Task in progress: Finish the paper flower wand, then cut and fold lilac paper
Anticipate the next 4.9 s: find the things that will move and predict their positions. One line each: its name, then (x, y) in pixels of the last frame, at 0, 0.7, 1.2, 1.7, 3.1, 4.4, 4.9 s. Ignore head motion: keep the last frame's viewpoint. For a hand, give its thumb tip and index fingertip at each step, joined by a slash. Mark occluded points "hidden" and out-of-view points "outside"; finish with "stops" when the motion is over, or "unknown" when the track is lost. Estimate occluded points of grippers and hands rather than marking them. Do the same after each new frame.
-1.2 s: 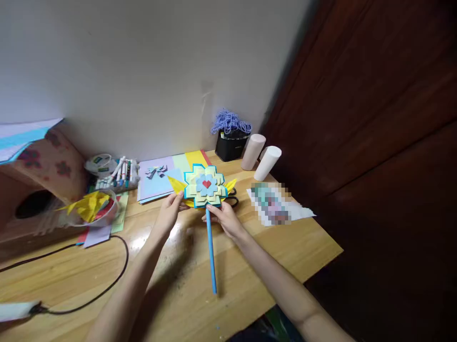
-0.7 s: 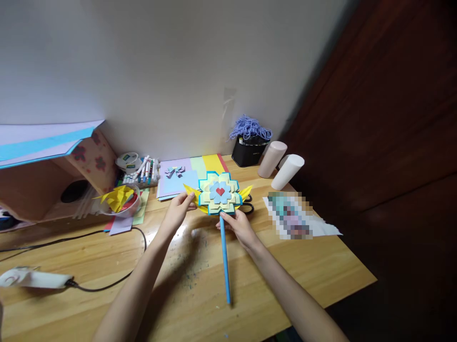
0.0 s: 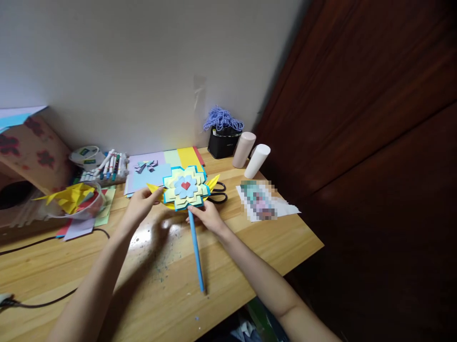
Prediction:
paper flower wand with yellow wings and blue stick: (188, 199) (180, 214) (168, 229) (162, 232) outside hidden hidden
white hot glue gun: (3, 301) (3, 301) (3, 301) (3, 301) hidden hidden (30, 214)
left hand: (166, 189)/(164, 195) (150, 227)/(158, 224) (130, 227)/(140, 228) unknown
right hand: (189, 206)/(190, 207) (181, 222)/(182, 221) (170, 238)/(173, 236) (163, 243)/(166, 239) outside unknown

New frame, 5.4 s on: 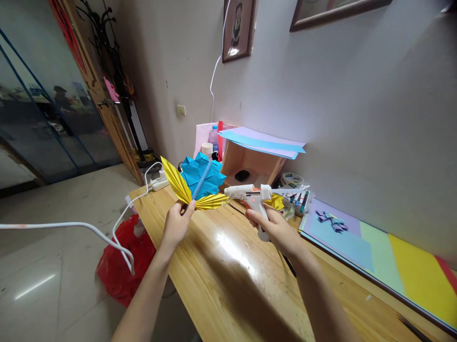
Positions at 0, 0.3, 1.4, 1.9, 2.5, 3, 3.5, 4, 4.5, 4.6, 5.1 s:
paper flower wand with yellow wings and blue stick: (199, 188) (201, 189) (209, 193) (223, 203) (221, 200) (187, 193) (216, 196) (322, 206) (380, 217) (381, 219) (385, 225)
white hot glue gun: (253, 198) (250, 198) (259, 194) (251, 200) (247, 201) (273, 191) (246, 198) (220, 206) stops
left hand: (197, 203)/(193, 210) (199, 204)/(194, 212) (204, 208)/(203, 213) (218, 216)/(218, 218) (216, 215)/(216, 218) (189, 204)/(188, 213) (214, 209)/(210, 221) (321, 221)/(300, 231) (377, 233)/(349, 243) (375, 235)/(347, 245) (377, 244)/(352, 248)
right hand: (249, 210)/(253, 223) (247, 210)/(254, 225) (251, 209)/(253, 218) (245, 214)/(253, 226) (242, 216)/(248, 226) (262, 200)/(258, 197) (218, 213)/(216, 211) (316, 258)/(305, 254) outside outside outside

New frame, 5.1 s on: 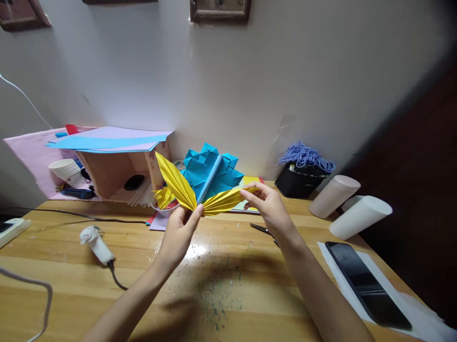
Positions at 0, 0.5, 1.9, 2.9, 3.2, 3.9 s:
paper flower wand with yellow wings and blue stick: (206, 188) (207, 191) (196, 186) (197, 173) (194, 174) (204, 189)
left hand: (202, 206)/(198, 216) (203, 210)/(202, 220) (203, 217)/(200, 209) (200, 203)/(206, 208) (196, 199)/(203, 206) (203, 207)/(206, 223)
right hand: (241, 192)/(243, 191) (237, 196)/(237, 190) (243, 192)/(236, 202) (189, 236)/(182, 248) unknown

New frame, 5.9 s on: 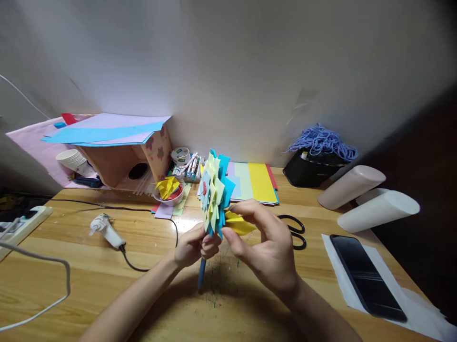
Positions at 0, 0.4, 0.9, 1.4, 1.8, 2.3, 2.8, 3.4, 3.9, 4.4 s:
paper flower wand with yellow wings and blue stick: (213, 207) (195, 186) (201, 191) (201, 193) (198, 191) (179, 177) (181, 175) (204, 160) (191, 166) (185, 169)
right hand: (224, 232)/(230, 219) (234, 184)/(222, 187) (228, 184)/(223, 186) (230, 184)/(225, 190) (231, 185)/(221, 187) (190, 224)/(191, 231) (190, 224)/(191, 230) (207, 204)/(207, 208) (201, 213)/(198, 217) (198, 218)/(196, 223)

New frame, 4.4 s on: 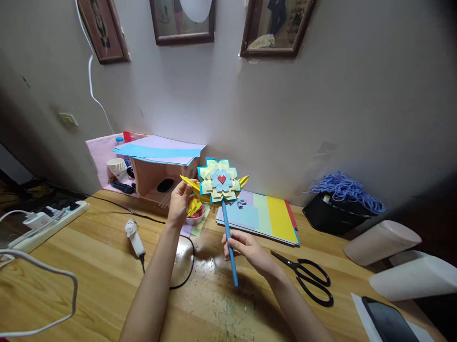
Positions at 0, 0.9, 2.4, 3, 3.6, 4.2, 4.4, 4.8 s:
paper flower wand with yellow wings and blue stick: (223, 192) (216, 196) (242, 197) (246, 201) (262, 210) stops
left hand: (190, 184)/(195, 182) (179, 181)/(182, 182) (244, 233)/(242, 240) (247, 237)/(243, 244) (260, 251)/(251, 257) (263, 256)/(259, 267) (264, 256)/(260, 266) (263, 252)/(257, 263)
right hand: (229, 239)/(224, 244) (223, 240)/(220, 246) (271, 210)/(272, 205) (276, 211)/(271, 214) (258, 219)/(258, 207) (261, 221)/(257, 212) (261, 222)/(257, 216) (273, 214)/(269, 213)

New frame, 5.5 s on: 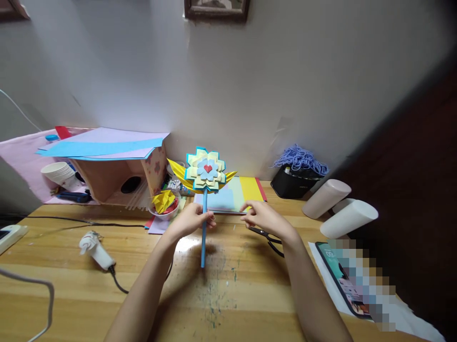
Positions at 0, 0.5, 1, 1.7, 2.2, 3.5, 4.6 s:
paper flower wand with yellow wings and blue stick: (206, 181) (217, 185) (223, 187) (216, 183) (209, 179) (209, 179) (187, 169)
left hand: (217, 214)/(215, 220) (232, 219)/(228, 226) (240, 222)/(238, 230) (232, 215)/(230, 223) (223, 209)/(222, 215) (222, 208)/(219, 213) (200, 198)/(204, 206)
right hand: (242, 217)/(241, 215) (230, 198)/(225, 198) (225, 200)/(222, 200) (254, 184)/(253, 180) (239, 205)/(230, 198) (245, 205)/(240, 208) (190, 204)/(185, 207)

